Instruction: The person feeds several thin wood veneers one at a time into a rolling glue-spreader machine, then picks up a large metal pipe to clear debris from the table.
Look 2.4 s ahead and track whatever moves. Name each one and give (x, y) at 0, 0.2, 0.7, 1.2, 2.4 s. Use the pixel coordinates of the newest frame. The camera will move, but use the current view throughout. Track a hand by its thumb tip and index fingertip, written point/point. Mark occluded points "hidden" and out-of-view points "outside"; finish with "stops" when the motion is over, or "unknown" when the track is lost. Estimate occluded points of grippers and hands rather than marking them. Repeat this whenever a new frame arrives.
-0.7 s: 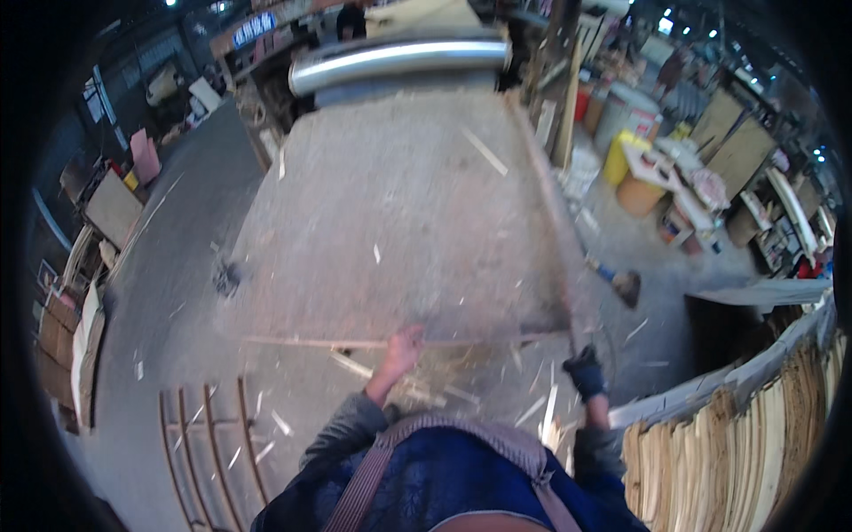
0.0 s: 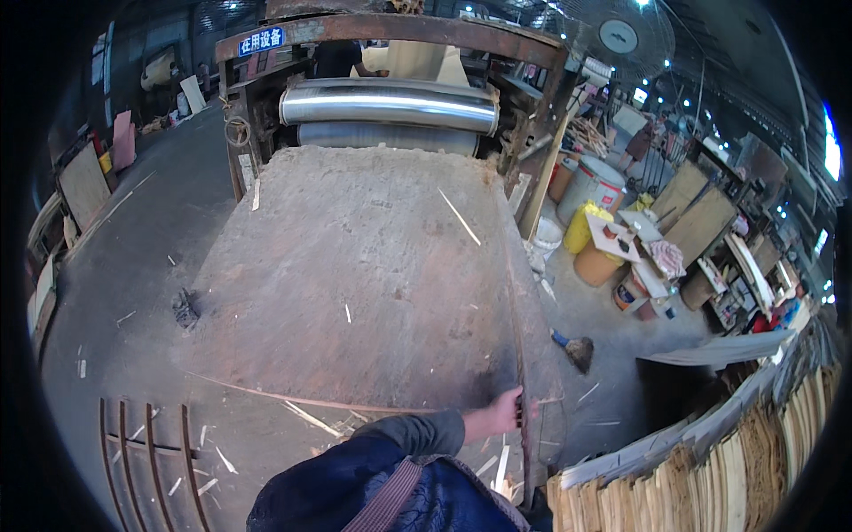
long rusty metal pipe: (524, 306) (504, 272) (441, 156) (417, 117) (456, 71)
left hand: (523, 386)/(535, 398) (522, 381)/(529, 390) (459, 225)/(473, 227) (430, 151)/(445, 155) (316, 342)/(308, 326)
right hand: (516, 503)/(527, 490) (511, 493)/(520, 482) (463, 369)/(462, 359) (443, 282)/(445, 276) (480, 166)/(494, 153)

